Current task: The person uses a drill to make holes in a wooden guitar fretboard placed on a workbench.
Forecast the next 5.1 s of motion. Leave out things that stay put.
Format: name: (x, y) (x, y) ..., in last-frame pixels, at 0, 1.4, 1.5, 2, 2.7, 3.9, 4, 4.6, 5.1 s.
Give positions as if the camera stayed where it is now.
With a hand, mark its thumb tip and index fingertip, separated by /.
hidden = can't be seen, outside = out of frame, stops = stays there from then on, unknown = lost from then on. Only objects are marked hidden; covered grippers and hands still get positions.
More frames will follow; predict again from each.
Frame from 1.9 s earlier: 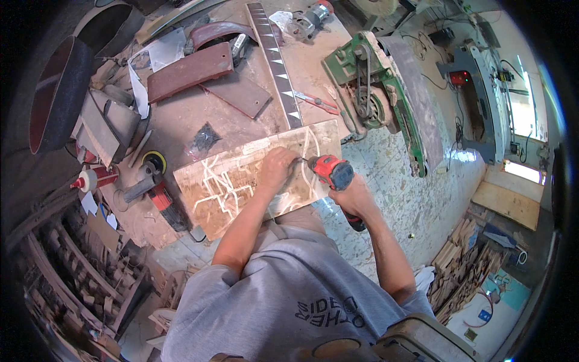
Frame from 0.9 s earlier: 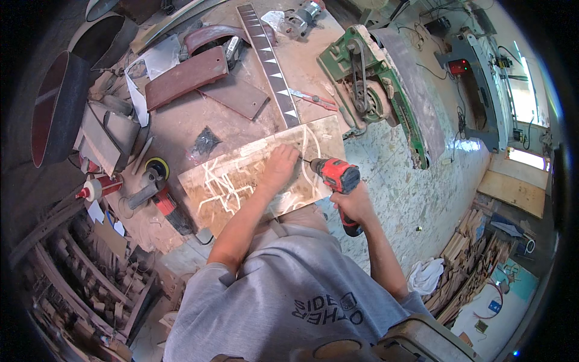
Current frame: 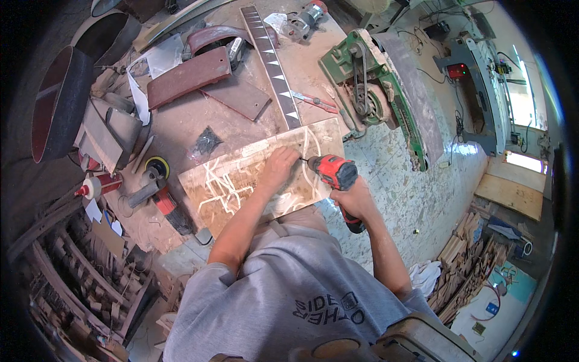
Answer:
red and black cordless drill: (337, 176) (331, 172) (328, 171) (328, 172) (327, 172) (325, 171) (325, 172) (326, 171) (332, 167)
left hand: (291, 164)/(297, 156) (290, 162)/(297, 152) (290, 162)/(296, 155) (290, 166)/(298, 155) (290, 159)/(297, 149) (334, 180)/(337, 166) (334, 181)/(338, 166) (336, 180)/(336, 167) (340, 171)/(335, 157)
right hand: (334, 193)/(337, 189) (328, 190)/(335, 184) (328, 190)/(332, 184) (329, 189)/(334, 180) (327, 185)/(333, 179) (322, 198)/(330, 188) (322, 198)/(330, 188) (329, 198)/(335, 182) (328, 184)/(332, 175)

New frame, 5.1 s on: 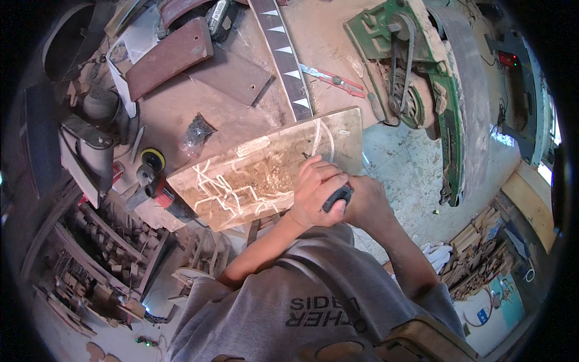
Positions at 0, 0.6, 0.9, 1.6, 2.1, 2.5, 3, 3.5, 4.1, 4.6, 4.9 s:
red and black cordless drill: (337, 195) (350, 169) (346, 62) (335, 63) stops
plywood board with routed grooves: (267, 170) (267, 170) (276, 168) (281, 190) (312, 326) outside outside (233, 339) (265, 359) outside (242, 348)
guitar neck with triangle inlays: (282, 50) (282, 50) (282, 50) (282, 50) (282, 307) hidden hidden hidden (25, 272) hidden hidden
left hand: (346, 199)/(345, 177) (290, 146)/(274, 126) (285, 122)/(266, 129) (275, 140)/(266, 148) (263, 265)/(258, 250) (184, 266)/(224, 247) (149, 186)/(185, 208) (137, 192)/(181, 239) (116, 249)/(162, 272) (110, 278)/(161, 295) (116, 274)/(164, 298)
right hand: (334, 200)/(342, 185) (346, 182)/(350, 171) (343, 85)/(355, 66) (369, 112)/(352, 118) (376, 335)/(390, 294) outside outside (277, 324)/(276, 321) (372, 329)/(404, 304) (375, 332)/(407, 307) (378, 297)/(401, 274)

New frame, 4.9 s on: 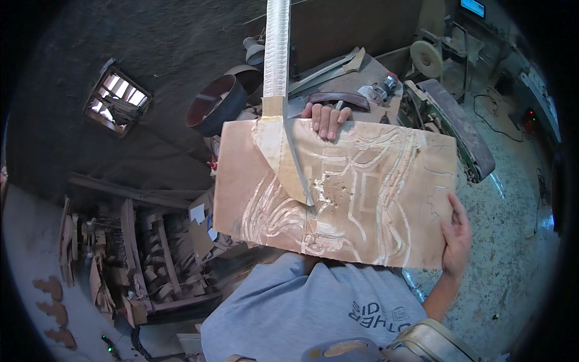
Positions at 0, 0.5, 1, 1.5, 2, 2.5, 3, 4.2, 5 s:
plywood board with routed grooves: (333, 190) (313, 172) (375, 187) (354, 199) (349, 199) (352, 200) (365, 222) (373, 169) (351, 196)
guitar neck with triangle inlays: (276, 63) (303, 71) (359, 75) (366, 111) (365, 118) stops
guitar neck with triangle inlays: hidden hidden (318, 76) (318, 76) (318, 76) (318, 76) (326, 75) (344, 86) (389, 41)
left hand: (309, 104)/(312, 130) (316, 113)/(332, 120) (364, 136)/(359, 150) (367, 155)/(355, 168) (362, 159)/(352, 171) (354, 155)/(346, 165) (306, 93)/(301, 84) (297, 160)/(288, 154) (314, 180)/(310, 175)
right hand: (442, 221)/(449, 194) (410, 208)/(401, 194) (411, 218)/(407, 212) (385, 225)/(377, 238) (378, 228)/(380, 248) (385, 215)/(390, 228) (414, 242)/(414, 253) (417, 98)/(394, 98) (394, 50)/(399, 58)

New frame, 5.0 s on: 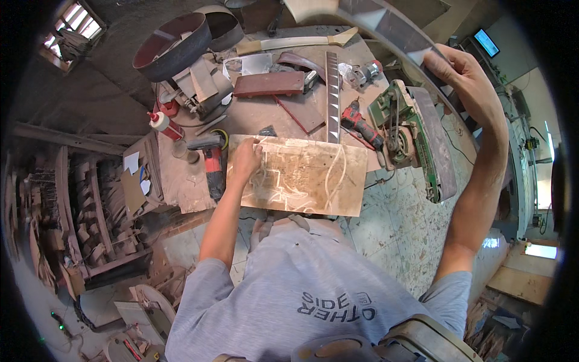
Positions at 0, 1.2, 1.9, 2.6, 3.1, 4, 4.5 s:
plywood board with routed grooves: (297, 176) (298, 173) (294, 170) (291, 174) (296, 181) (293, 190) (295, 188)
guitar neck with triangle inlays: (412, 41) (341, 51) (304, 75) (316, 92) (314, 97) (297, 99) (296, 97)
left hand: (260, 149)/(257, 143) (284, 147)/(275, 136) (291, 137)/(275, 142) (292, 142)/(278, 143) (288, 160)/(273, 155) (287, 171)/(273, 163) (289, 169)/(276, 160)
right hand: (427, 60)/(419, 66) (335, 85)/(329, 72) (296, 109)/(294, 96) (312, 104)/(323, 103) (295, 117)/(309, 121) (291, 124)/(292, 128) (292, 121)/(292, 125)

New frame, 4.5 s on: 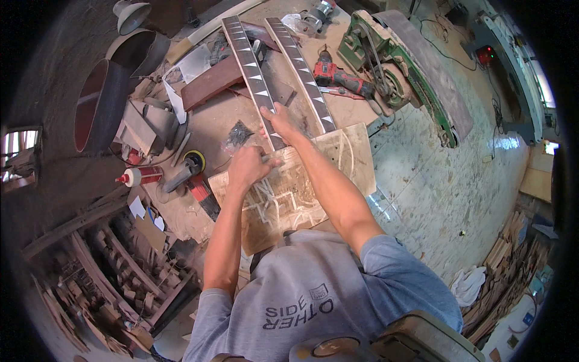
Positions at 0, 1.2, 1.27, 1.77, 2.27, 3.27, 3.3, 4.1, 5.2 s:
plywood board with routed grooves: (294, 186) (295, 190) (295, 190) (297, 192) (299, 189) (304, 193) (304, 194) (312, 191) (316, 201)
guitar neck with triangle inlays: (253, 80) (253, 84) (248, 86) (252, 90) (252, 88) (257, 93) (256, 94) (256, 94) (271, 112)
red-brown sanding block: (214, 82) (214, 82) (214, 82) (214, 82) (214, 82) (214, 82) (214, 82) (214, 82) (201, 74)
left hand: (280, 165)/(262, 159) (270, 170)/(252, 169) (270, 169)/(251, 169) (271, 172)/(251, 171) (266, 170)/(251, 172) (280, 182)/(272, 172) (281, 183)/(274, 173) (282, 184)/(275, 176) (301, 198)/(289, 190)
right hand: (261, 108)/(264, 112) (260, 113)/(264, 117) (256, 115)/(259, 118) (258, 118)/(261, 121) (258, 122)/(261, 121) (266, 127)/(268, 129) (266, 127)/(268, 129) (377, 153)/(384, 152) (221, 75)/(204, 56)

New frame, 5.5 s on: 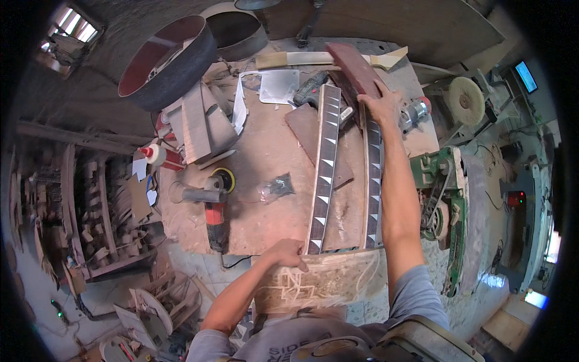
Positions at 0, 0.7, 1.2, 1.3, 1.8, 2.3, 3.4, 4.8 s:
plywood board with routed grooves: (318, 281) (316, 279) (317, 284) (318, 282) (320, 268) stops
guitar neck with triangle inlays: (374, 172) (368, 172) (364, 151) (358, 146) (325, 144) (331, 154) stops
guitar neck with triangle inlays: (327, 167) (321, 167) (309, 162) (301, 160) (276, 165) (276, 166) (270, 169) (271, 172)
red-brown sanding block: (356, 72) (377, 102) stops
small plastic bag of screws: (278, 187) (278, 187) (278, 187) (278, 187) (278, 187) (278, 187) (278, 187) (292, 177)
left hand: (304, 271)/(297, 256) (302, 271)/(294, 257) (299, 280)/(291, 262) (297, 278)/(289, 260) (289, 262)/(282, 249) (289, 259)/(282, 247) stops
right hand: (359, 99)/(375, 80) (363, 218)/(383, 211) (358, 220)/(375, 213) (355, 216)/(372, 208) (335, 204)/(354, 194) (290, 217)/(303, 202) (273, 222)/(281, 199) (303, 179)/(301, 168)

